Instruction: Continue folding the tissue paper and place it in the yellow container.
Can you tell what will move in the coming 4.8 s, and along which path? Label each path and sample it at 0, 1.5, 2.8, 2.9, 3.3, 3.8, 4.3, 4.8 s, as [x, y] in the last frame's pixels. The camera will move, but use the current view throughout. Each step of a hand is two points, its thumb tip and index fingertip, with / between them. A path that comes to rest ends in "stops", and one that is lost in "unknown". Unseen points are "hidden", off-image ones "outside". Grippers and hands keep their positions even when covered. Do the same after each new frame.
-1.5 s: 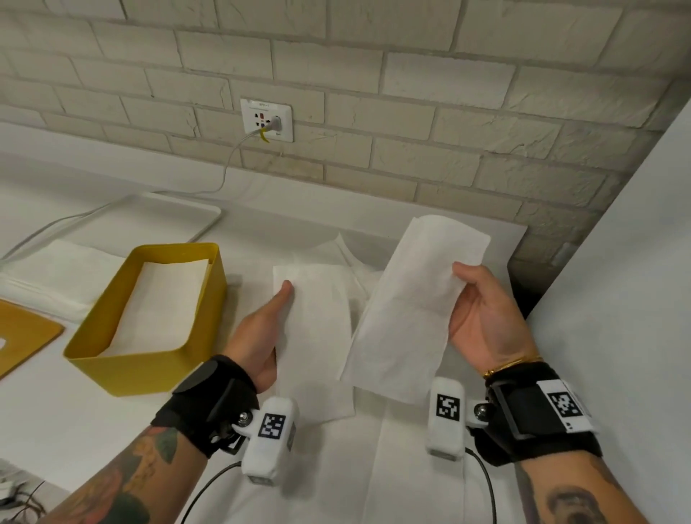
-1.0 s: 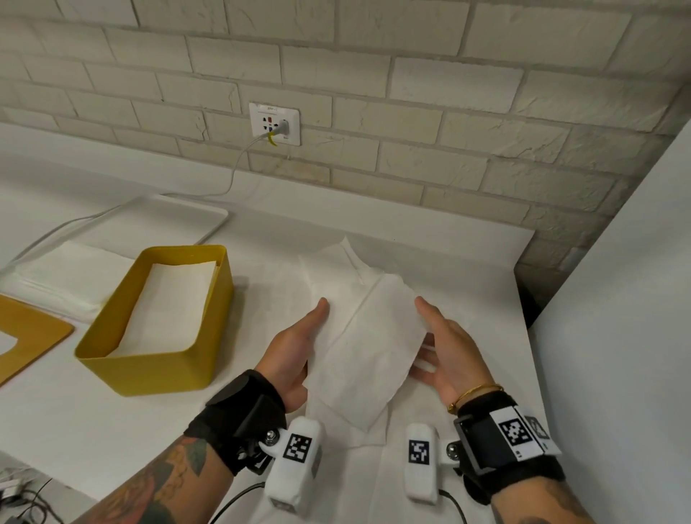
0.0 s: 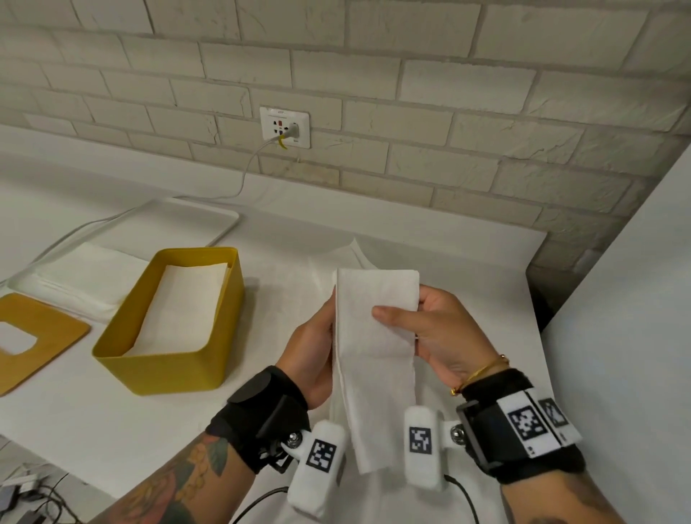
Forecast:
stack of folded white tissues: [375, 365] [315, 332] [311, 318] [318, 313] [336, 346] [341, 346] [365, 357] [369, 356]
white tissue sheet: hidden [387, 355] [434, 295] [421, 311] [379, 357] [371, 346] [365, 357] [369, 356]
left hand: [341, 289]/[377, 300] [289, 284]/[306, 295] [287, 267]/[307, 278] [295, 262]/[318, 272] [338, 293]/[366, 305] [330, 294]/[354, 303] [336, 287]/[370, 302] [340, 290]/[372, 303]
right hand: [376, 308]/[374, 289] [424, 326]/[431, 338] [472, 234]/[470, 230] [448, 241]/[446, 237] [392, 264]/[395, 269] [402, 305]/[403, 303] [384, 298]/[379, 288] [384, 297]/[384, 298]

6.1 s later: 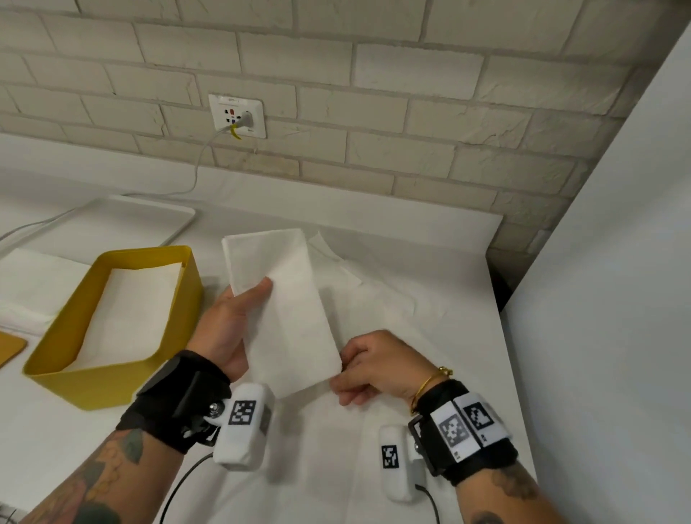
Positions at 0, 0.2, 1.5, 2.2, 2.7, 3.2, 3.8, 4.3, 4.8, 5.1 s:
stack of folded white tissues: [283, 311] [279, 317] [326, 346] [297, 323] [287, 326] [290, 327] [304, 366] [309, 400] [299, 412] [290, 394]
white tissue sheet: hidden [394, 345] [327, 346] hidden hidden hidden hidden hidden hidden hidden
white tissue sheet: hidden hidden hidden hidden [389, 348] [391, 326] [378, 275] [351, 330] [345, 328] [334, 331]
left hand: [271, 281]/[283, 272] [266, 287]/[276, 276] [287, 291]/[326, 300] [271, 274]/[292, 284] [258, 281]/[274, 286] [259, 284]/[275, 291] [279, 297]/[305, 308] [300, 312]/[310, 309] [295, 327]/[297, 310] [289, 318]/[287, 303]
right hand: [332, 386]/[334, 372] [393, 322]/[397, 315] [332, 312]/[346, 291] [327, 382]/[341, 350] [402, 313]/[408, 305] [393, 293]/[402, 299] [430, 217]/[430, 224] [410, 299]/[416, 299] [409, 309]/[402, 293] [431, 301]/[400, 305]

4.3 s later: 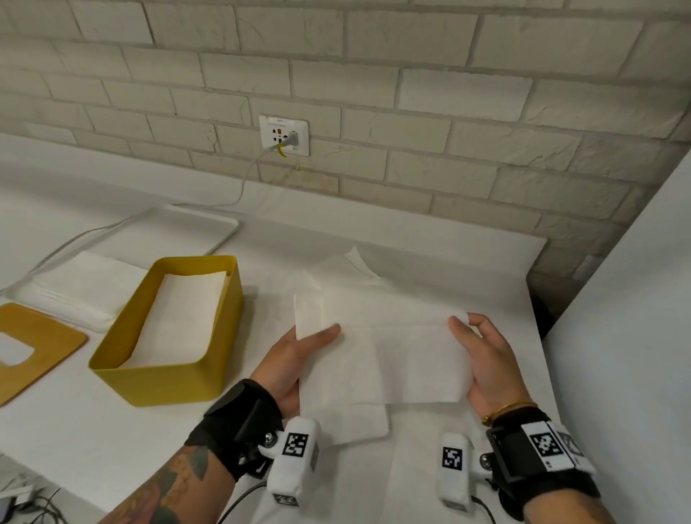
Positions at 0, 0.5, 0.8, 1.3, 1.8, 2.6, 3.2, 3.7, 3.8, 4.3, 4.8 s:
stack of folded white tissues: [343, 416] [333, 427] [325, 408] [301, 343] [336, 328] [377, 372] [371, 336] [374, 336] [379, 320] [377, 304] [190, 275]
white tissue sheet: [387, 348] [382, 346] [370, 348] [393, 326] [375, 372] [381, 372] hidden hidden hidden hidden hidden
left hand: [339, 327]/[347, 324] [332, 341]/[334, 324] [327, 331]/[324, 316] [291, 290]/[303, 289] [342, 290]/[363, 282] [370, 304]/[394, 308] [346, 283]/[368, 283] [358, 299]/[369, 288] [359, 315]/[371, 289] [334, 335]/[348, 313] [157, 296]/[145, 266]
right hand: [449, 321]/[455, 321] [449, 332]/[441, 314] [471, 324]/[438, 326] [441, 321]/[441, 295] [392, 305]/[385, 287] [385, 294]/[386, 291] [363, 353]/[365, 331] [381, 310]/[377, 305] [389, 300]/[380, 292] [379, 316]/[374, 313] [233, 257]/[236, 263]

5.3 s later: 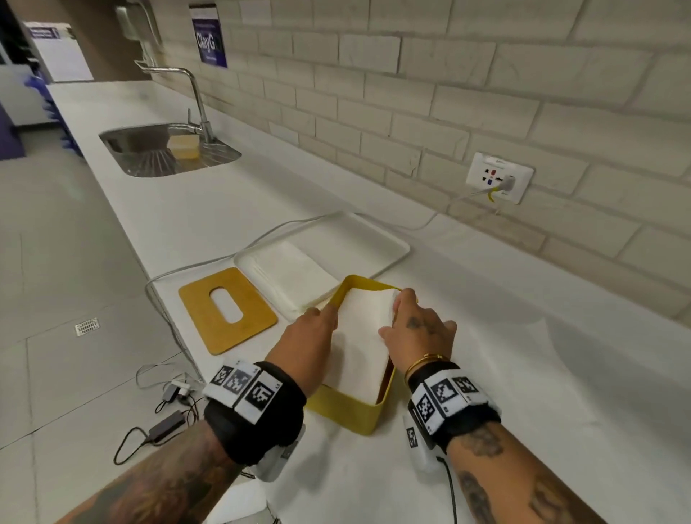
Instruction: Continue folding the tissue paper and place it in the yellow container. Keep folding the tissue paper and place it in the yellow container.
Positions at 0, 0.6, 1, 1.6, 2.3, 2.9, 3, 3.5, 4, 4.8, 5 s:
stack of folded white tissues: [361, 340] [357, 338] [379, 330] [375, 349] [370, 347] [366, 338] [359, 348] stops
left hand: [314, 343]/[333, 327] [343, 347]/[340, 342] [370, 308]/[384, 312] [372, 321]/[373, 326] [369, 321]/[382, 321] [385, 320]/[392, 310] [409, 314]/[412, 303] outside outside/[522, 493] outside/[504, 496] outside/[504, 518]
right hand: [384, 323]/[398, 306] [362, 323]/[363, 320] [320, 365]/[327, 360] [317, 394]/[332, 379] [317, 395]/[330, 379] [319, 391]/[327, 391] [350, 398]/[347, 381] outside outside outside outside

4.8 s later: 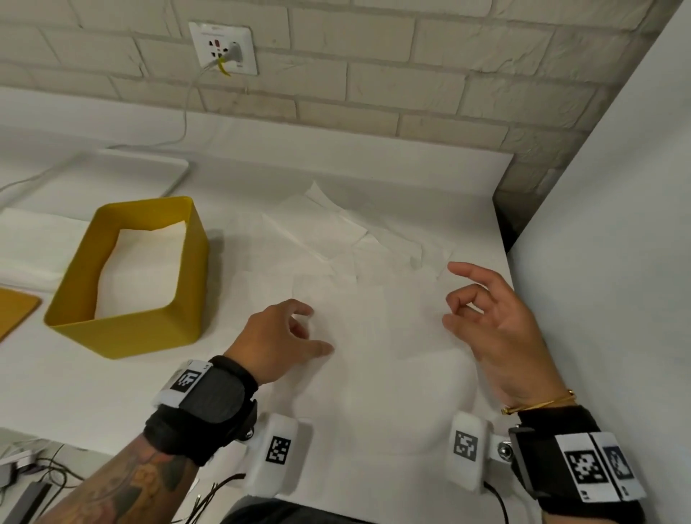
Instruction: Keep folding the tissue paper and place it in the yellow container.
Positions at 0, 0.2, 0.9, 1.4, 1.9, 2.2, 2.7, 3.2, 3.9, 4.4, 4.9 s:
white tissue sheet: [389, 362] [388, 344] [378, 337] [339, 332] [346, 333] [337, 332] [303, 317] [296, 328] [296, 334] [286, 337] [286, 332]
white tissue sheet: hidden hidden hidden hidden hidden hidden [391, 328] [387, 302] [396, 279] [405, 349] [415, 334]
left hand: [332, 344]/[315, 311] [343, 340]/[317, 325] [326, 337]/[321, 326] [322, 322]/[332, 323] [348, 324]/[344, 300] [333, 295]/[351, 298] [290, 274]/[305, 272] [285, 288]/[301, 287] [286, 292]/[301, 296] [276, 297]/[291, 302] [276, 294]/[292, 296]
right hand: [441, 320]/[450, 271] [452, 318]/[453, 263] [415, 322]/[414, 310] [349, 339]/[349, 307] [377, 318]/[372, 329] [351, 336]/[348, 315] [418, 295]/[424, 300] [428, 254]/[439, 257] [440, 237]/[456, 242] [434, 313]/[442, 300] [438, 284]/[437, 278]

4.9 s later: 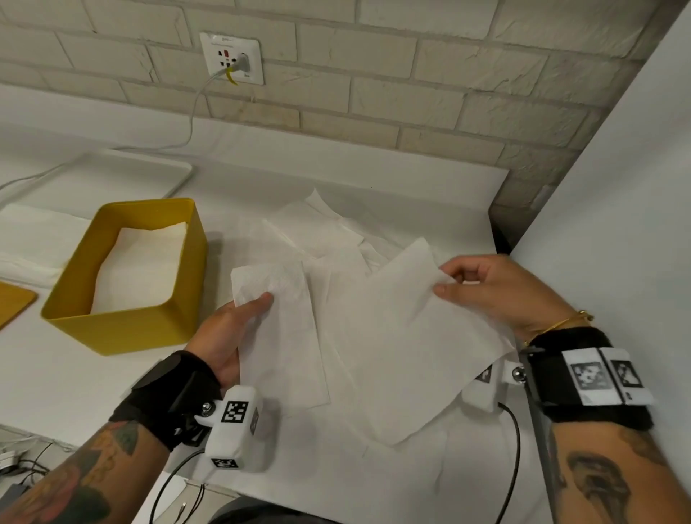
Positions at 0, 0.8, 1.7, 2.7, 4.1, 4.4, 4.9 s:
white tissue sheet: [281, 335] [319, 371] [290, 282] [345, 311] [280, 301] [280, 306] [286, 304]
white tissue sheet: [408, 340] [360, 293] [362, 329] [367, 307] hidden hidden hidden
white tissue sheet: hidden hidden hidden hidden [360, 328] [363, 315] [415, 271]
left hand: [273, 297]/[288, 300] [297, 287]/[319, 298] [304, 322]/[304, 293] [315, 243]/[349, 247] [250, 252]/[272, 256] stops
right hand: [432, 292]/[431, 286] [418, 285]/[416, 279] [426, 294]/[412, 292] [379, 243]/[391, 222] [379, 291]/[396, 312] [382, 265]/[388, 267] [450, 206]/[452, 210]

